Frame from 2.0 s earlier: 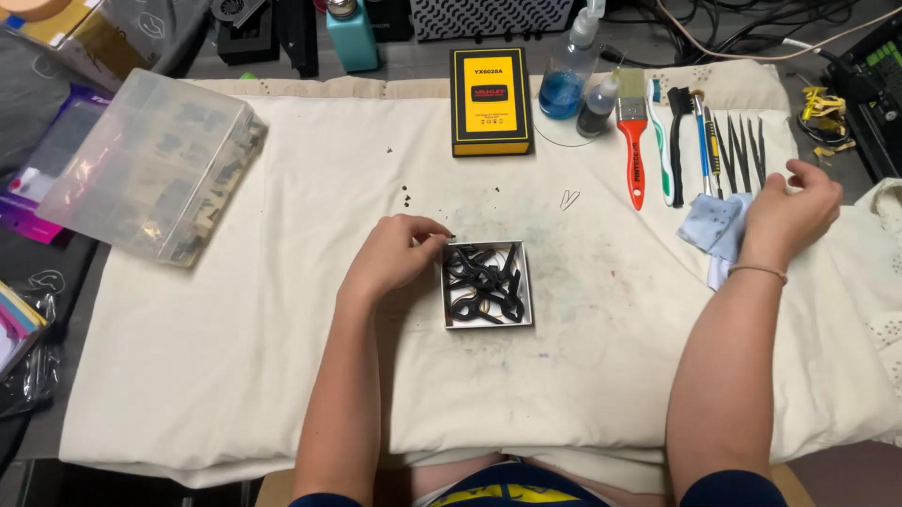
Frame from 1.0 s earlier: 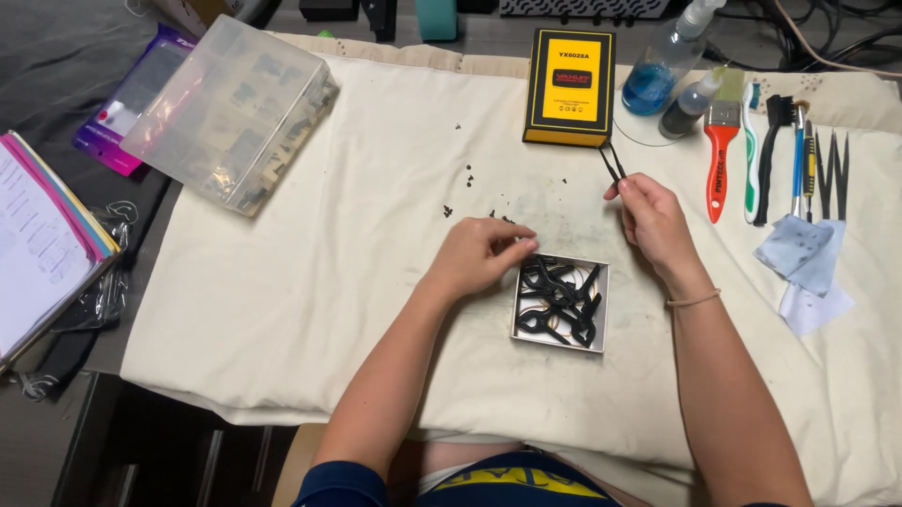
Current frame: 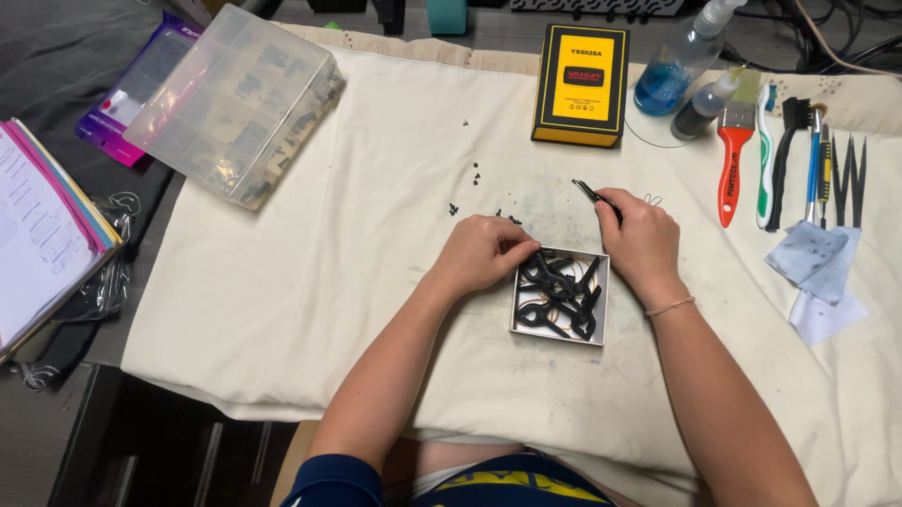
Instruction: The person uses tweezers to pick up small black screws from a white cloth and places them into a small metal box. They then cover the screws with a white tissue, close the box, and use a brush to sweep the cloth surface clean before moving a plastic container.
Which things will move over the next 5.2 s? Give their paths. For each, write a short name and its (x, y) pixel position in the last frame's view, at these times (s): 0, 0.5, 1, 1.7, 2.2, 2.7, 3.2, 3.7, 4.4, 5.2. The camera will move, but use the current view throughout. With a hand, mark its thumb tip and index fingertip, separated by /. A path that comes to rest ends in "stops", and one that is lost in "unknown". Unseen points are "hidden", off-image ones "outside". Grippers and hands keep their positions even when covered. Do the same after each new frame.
black curved tweezers: (595, 196) (608, 247) (596, 206) (553, 221) (593, 243) (596, 213) (588, 204) (567, 201) (550, 208) (605, 203)
small square box of black clamps: (560, 296) (560, 296) (560, 296) (560, 296) (560, 296) (560, 296) (560, 296) (560, 296) (549, 300) (559, 257)
tiny black screw: (574, 180) (581, 247) hidden hidden hidden hidden hidden hidden hidden hidden
left hand: (533, 244)/(533, 247) (473, 186)/(473, 202) (491, 204)/(490, 196) (520, 224)/(522, 217) (505, 231)/(517, 218) (521, 236)/(523, 227) (536, 220)/(532, 214) (466, 201)/(460, 203) (517, 281)/(498, 292) (520, 228)/(516, 210)
right hand: (601, 205)/(597, 196) (624, 251)/(611, 244) (601, 223)/(594, 202) (555, 225)/(551, 213) (596, 246)/(586, 237) (599, 226)/(594, 208) (591, 210)/(588, 195) (572, 204)/(565, 193) (558, 213)/(555, 205) (611, 219)/(607, 204)

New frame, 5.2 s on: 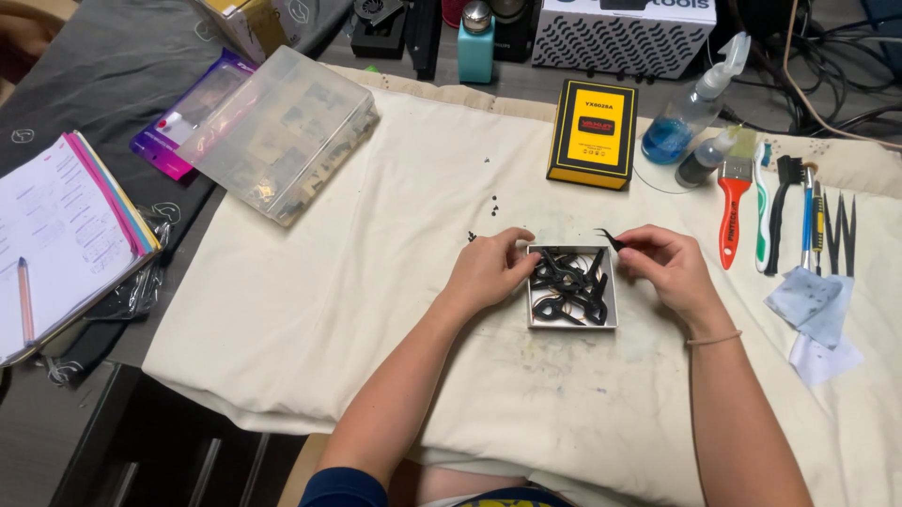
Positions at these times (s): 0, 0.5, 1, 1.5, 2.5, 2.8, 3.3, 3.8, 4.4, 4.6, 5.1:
black curved tweezers: (615, 241) (594, 251) (592, 249) (579, 253) (576, 257) (578, 258) (578, 258) (579, 258) (588, 270) (583, 277) (593, 258)
small square box of black clamps: (571, 287) (562, 316) (562, 316) (562, 316) (562, 316) (562, 316) (562, 316) (562, 316) (562, 316) (559, 308) (555, 303)
left hand: (534, 259)/(531, 242) (515, 248)/(521, 238) (519, 241)/(520, 238) (550, 251)/(550, 242) (553, 253)/(553, 243) (553, 257)/(554, 243) (554, 257)/(553, 247) (553, 257)/(553, 247) (549, 263)/(544, 261) (545, 253)/(538, 255) (495, 235)/(489, 228)
right hand: (620, 256)/(616, 242) (597, 259)/(592, 247) (594, 257)/(592, 241) (582, 260)/(577, 244) (580, 259)/(572, 249) (580, 263)/(570, 254) (581, 262)/(571, 255) (580, 262)/(571, 254) (591, 272)/(580, 263) (597, 279)/(585, 271) (595, 265)/(586, 252)

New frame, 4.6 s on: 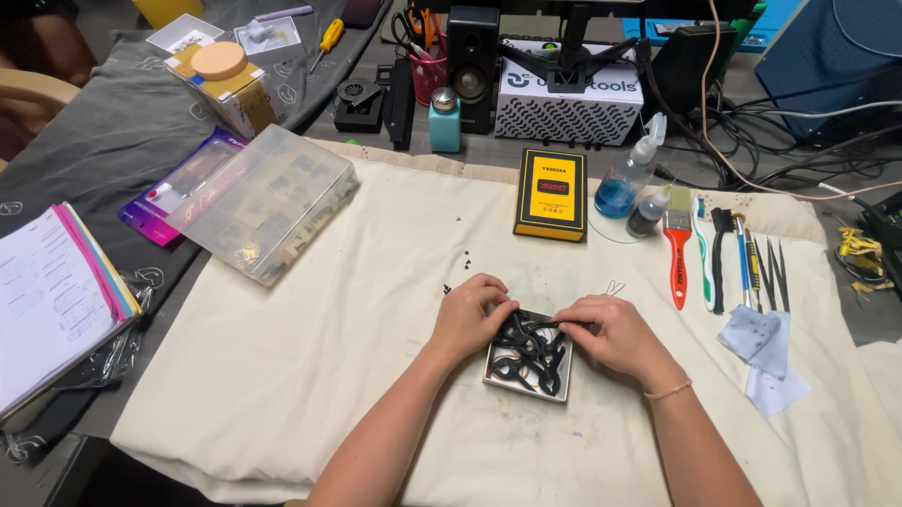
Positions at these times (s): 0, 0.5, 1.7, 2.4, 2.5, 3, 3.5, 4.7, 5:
black curved tweezers: (550, 324) (556, 305) (556, 303) (552, 294) (543, 304) (541, 304) (536, 309) (551, 319) (542, 328)
left hand: (513, 303)/(507, 305) (467, 287)/(461, 281) (447, 288)/(450, 282) (502, 296)/(502, 292) (512, 301)/(510, 297) (513, 304)/(511, 299) (509, 300)/(507, 294) (475, 281)/(468, 260) (438, 276)/(432, 269)
right hand: (562, 325)/(551, 318) (559, 312)/(550, 301) (558, 309)/(549, 298) (560, 304)/(551, 290) (550, 312)/(541, 300) (547, 313)/(540, 299) (545, 317)/(535, 305) (553, 324)/(542, 316) (548, 333)/(535, 322)

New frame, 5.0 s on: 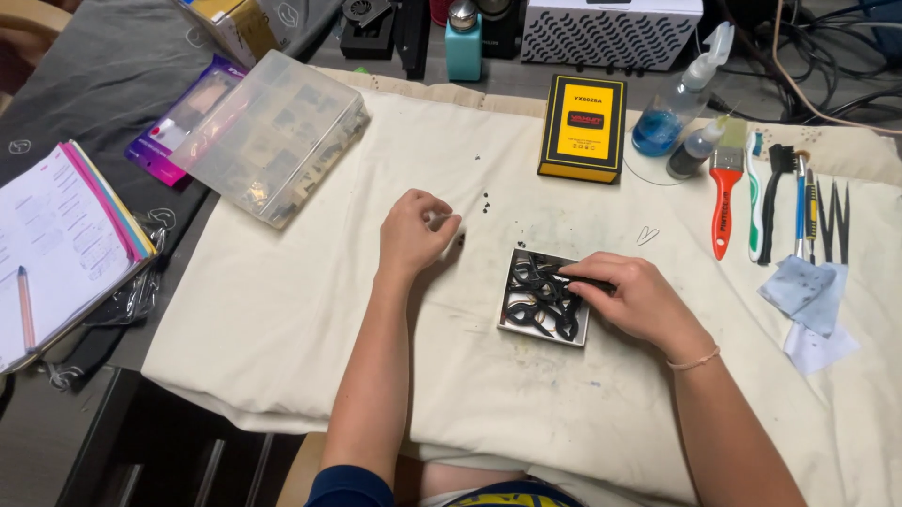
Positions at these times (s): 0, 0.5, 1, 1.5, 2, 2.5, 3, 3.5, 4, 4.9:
black curved tweezers: (567, 277) (575, 271) (575, 272) (570, 256) (562, 265) (559, 266) (557, 264) (561, 265) (563, 268) (520, 198)
left hand: (457, 220)/(450, 212) (464, 249)/(457, 249) (463, 242)/(462, 240) (526, 254)/(528, 243) (534, 257)/(535, 247) (539, 259)/(539, 251) (535, 257)/(537, 249) (537, 259)/(542, 253) (545, 272)/(545, 251) (446, 191)/(447, 204)
right hand: (573, 283)/(559, 271) (575, 276)/(564, 265) (575, 276)/(563, 264) (575, 263)/(565, 251) (568, 269)/(557, 258) (567, 270)/(556, 259) (564, 271)/(554, 261) (566, 272)/(556, 261) (571, 274)/(561, 265) (526, 203)/(517, 193)

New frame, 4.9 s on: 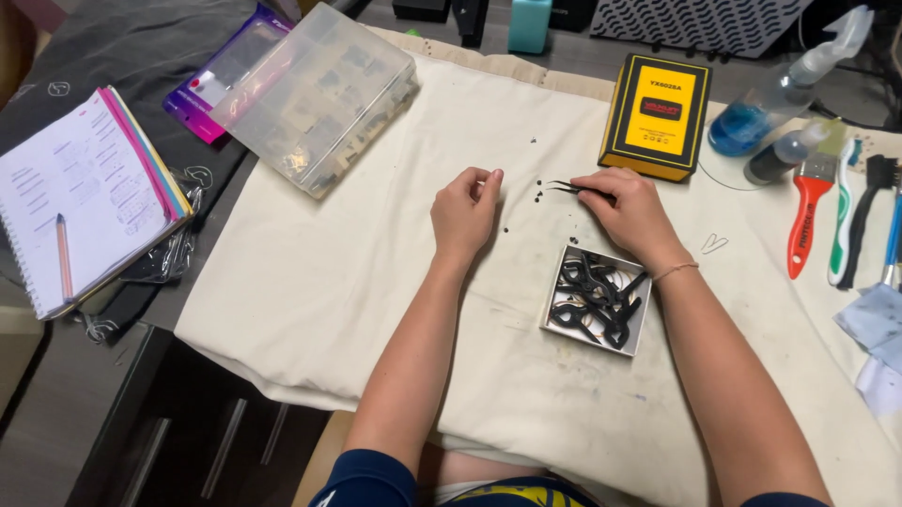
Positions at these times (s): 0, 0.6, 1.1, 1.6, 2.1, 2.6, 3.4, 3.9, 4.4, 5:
black curved tweezers: (575, 187) (565, 180) (607, 210) (641, 254) (630, 247) (623, 248) (641, 261) (665, 251) (654, 265) (648, 260)
tiny black screw: (538, 182) (541, 179) (581, 207) hidden hidden hidden hidden hidden hidden hidden
left hand: (497, 173)/(495, 186) (500, 173)/(497, 185) (536, 208)/(540, 202) (568, 249)/(572, 241) (598, 236)/(596, 230) (606, 241)/(606, 236) (590, 224)/(586, 209) (570, 228)/(574, 208) (537, 209)/(544, 202) (550, 215)/(556, 207)
right hand: (581, 193)/(573, 181) (575, 185)/(567, 176) (612, 213)/(605, 203) (646, 260)/(638, 247) (638, 261)/(629, 244) (632, 260)/(624, 245) (653, 270)/(643, 257) (651, 255)/(634, 264) (617, 278)/(640, 284) (620, 273)/(635, 281)

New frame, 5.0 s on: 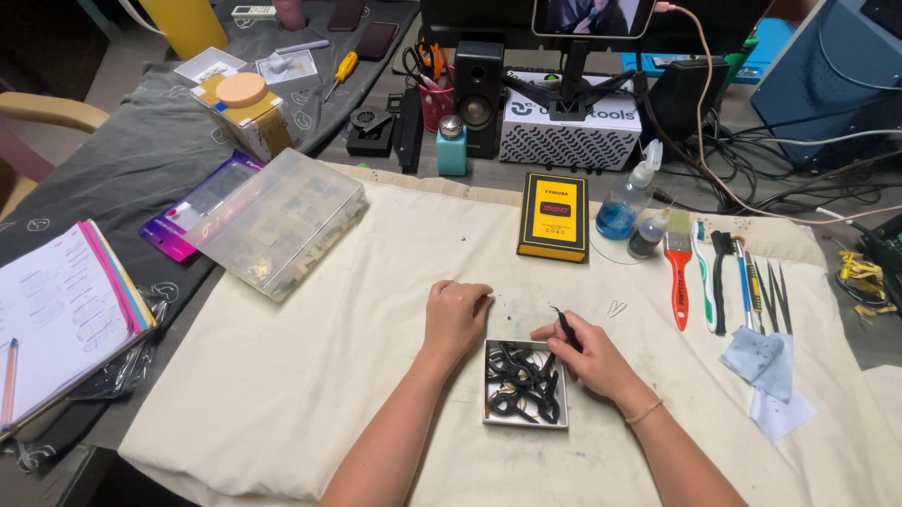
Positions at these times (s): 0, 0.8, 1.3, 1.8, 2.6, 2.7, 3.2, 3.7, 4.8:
black curved tweezers: (567, 328) (576, 328) (586, 319) (579, 337) (547, 345) (547, 345) (544, 348) (543, 349) (550, 363)
left hand: (485, 300)/(489, 292) (485, 302)/(488, 292) (513, 349)/(520, 333) (525, 342)/(527, 333) (534, 343)/(530, 340) (532, 342)/(528, 338) (537, 347)/(531, 347) (538, 348)/(531, 348) (503, 320)/(490, 284)
right hand: (547, 342)/(560, 347) (571, 358)/(576, 346) (574, 345)/(584, 337) (559, 341)/(570, 355) (554, 346)/(539, 351) (556, 345)/(542, 350) (553, 349)/(539, 355) (551, 349)/(539, 360) (542, 367)/(534, 358)

